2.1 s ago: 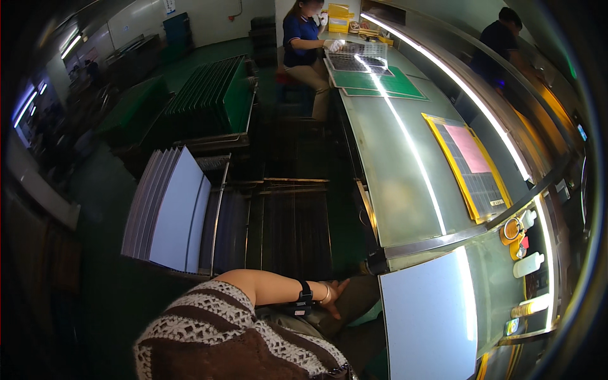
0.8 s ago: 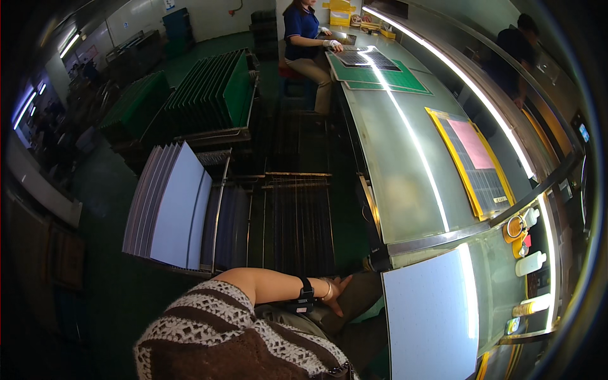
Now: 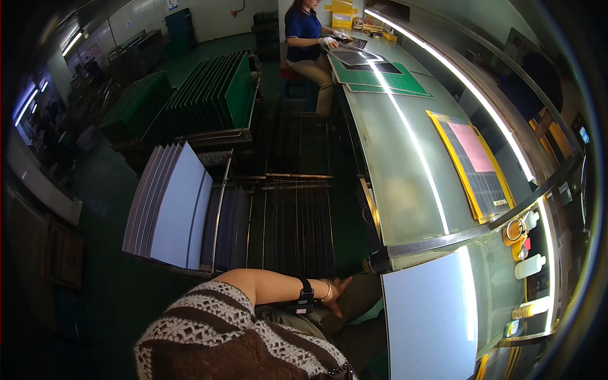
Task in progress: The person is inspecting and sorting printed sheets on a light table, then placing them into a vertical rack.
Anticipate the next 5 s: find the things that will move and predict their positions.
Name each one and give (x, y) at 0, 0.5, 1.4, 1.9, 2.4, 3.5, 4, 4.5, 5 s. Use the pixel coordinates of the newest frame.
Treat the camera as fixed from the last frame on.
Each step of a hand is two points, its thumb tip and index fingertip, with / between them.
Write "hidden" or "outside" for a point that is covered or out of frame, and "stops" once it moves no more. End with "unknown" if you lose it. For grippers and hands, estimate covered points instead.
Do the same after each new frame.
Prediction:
left hand: (338, 318)/(350, 275) (338, 317)/(350, 275) (338, 317)/(350, 275) (338, 317)/(352, 275) (339, 317)/(352, 277) (331, 311)/(342, 271) (328, 311)/(340, 271) unknown

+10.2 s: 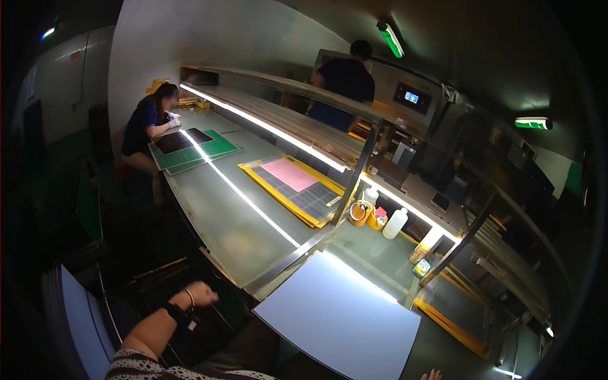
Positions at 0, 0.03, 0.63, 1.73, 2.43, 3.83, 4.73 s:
pale blue copper-edged panel: hidden hidden hidden hidden hidden (314, 140) (212, 239)
clear film with black grid pattern: hidden hidden hidden hidden hidden (312, 137) (211, 237)
left hand: (218, 302)/(213, 302) (213, 284)/(210, 285) (241, 256)/(226, 241) (245, 254)/(232, 238) (246, 256)/(233, 241) (248, 263)/(234, 247) (186, 266)/(203, 263)
right hand: (425, 375)/(434, 370) (425, 375)/(434, 369) (423, 378)/(433, 372) (413, 304)/(414, 291) (290, 245)/(286, 234) (321, 160)/(319, 158) (219, 323)/(220, 304)

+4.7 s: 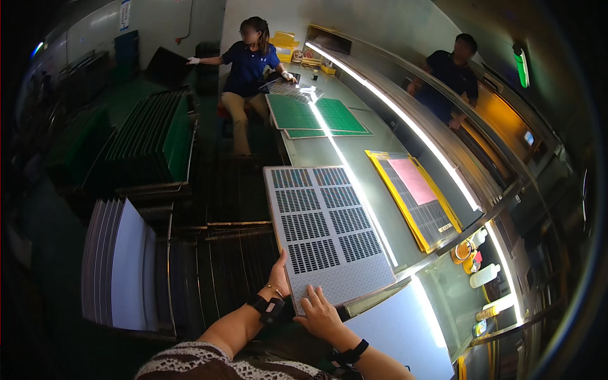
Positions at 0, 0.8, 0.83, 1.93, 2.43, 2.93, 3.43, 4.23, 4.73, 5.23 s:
pale blue copper-edged panel: (325, 231) (386, 200) (381, 199) (337, 240) (333, 235) (353, 237) stops
clear film with fine grey pattern: hidden (386, 199) (380, 199) (334, 240) (426, 186) (396, 324) (399, 360) (401, 357) (395, 353) (395, 353)
left hand: (284, 248)/(303, 249) (282, 222)/(296, 228) (285, 222)/(300, 228) (280, 238)/(305, 247) (298, 240)/(296, 241) (334, 243)/(332, 251) (387, 263)/(383, 266) (405, 267)/(400, 269) (400, 278)/(403, 267) (398, 277)/(406, 272)
right hand: (295, 319)/(306, 301) (444, 227)/(436, 223) (441, 233)/(434, 227) (320, 305)/(322, 300) (482, 257)/(481, 246) outside outside outside outside outside

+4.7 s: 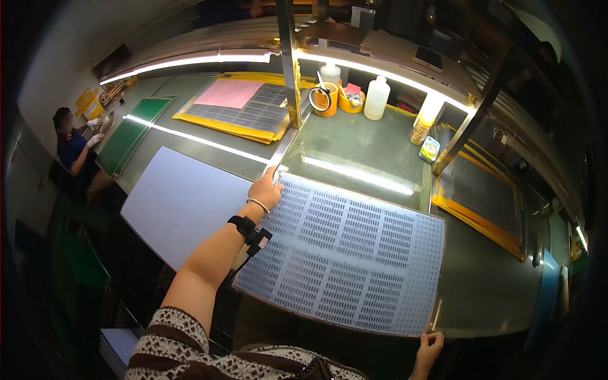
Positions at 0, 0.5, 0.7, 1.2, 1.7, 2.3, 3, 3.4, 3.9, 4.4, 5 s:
left hand: (279, 184)/(274, 172) (278, 185)/(284, 172) (276, 185)/(285, 170) (274, 186)/(283, 172) (276, 187)/(285, 173) (268, 185)/(280, 172) (272, 188)/(279, 172) (248, 266)/(241, 252) (249, 281)/(252, 286) (252, 285)/(252, 292) (253, 291)/(252, 296)
right hand: (424, 336)/(428, 340) (425, 337)/(429, 341) (425, 338)/(430, 342) (425, 337)/(430, 342) (426, 340)/(432, 340) (445, 241)/(444, 225) (443, 232)/(443, 223) (423, 321)/(434, 300) (367, 322)/(371, 304) (287, 252)/(280, 228) (303, 185)/(297, 175)

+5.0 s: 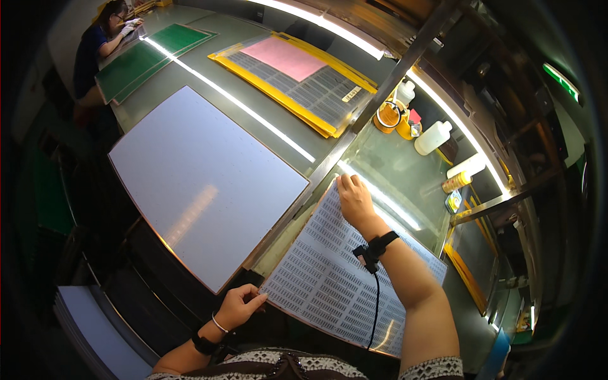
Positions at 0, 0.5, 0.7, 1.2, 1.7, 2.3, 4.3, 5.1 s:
pale blue copper-edged panel: (351, 266) (351, 266) (351, 266) (388, 277) (371, 259) (359, 276) stops
pale blue copper-edged panel: (206, 183) (206, 183) (206, 183) (206, 183) (205, 179) (243, 78) (118, 299) (131, 285)
clear film with fine grey pattern: (351, 266) (351, 266) (351, 266) (388, 277) hidden hidden hidden hidden
clear film with black grid pattern: hidden hidden hidden hidden hidden hidden (364, 265) (382, 253)
left hand: (265, 297)/(262, 301) (267, 293)/(266, 298) (262, 290)/(263, 298) (220, 265)/(220, 262) (169, 214)/(177, 210) (150, 197)/(171, 176) (148, 311)/(141, 306) (164, 306)/(155, 300)
right hand: (342, 194)/(339, 181) (337, 201)/(338, 183) (287, 296)/(283, 267) (441, 329)/(440, 320) (431, 241)/(433, 230) (398, 235)/(390, 203) (410, 336)/(418, 321) (395, 332)/(401, 312)

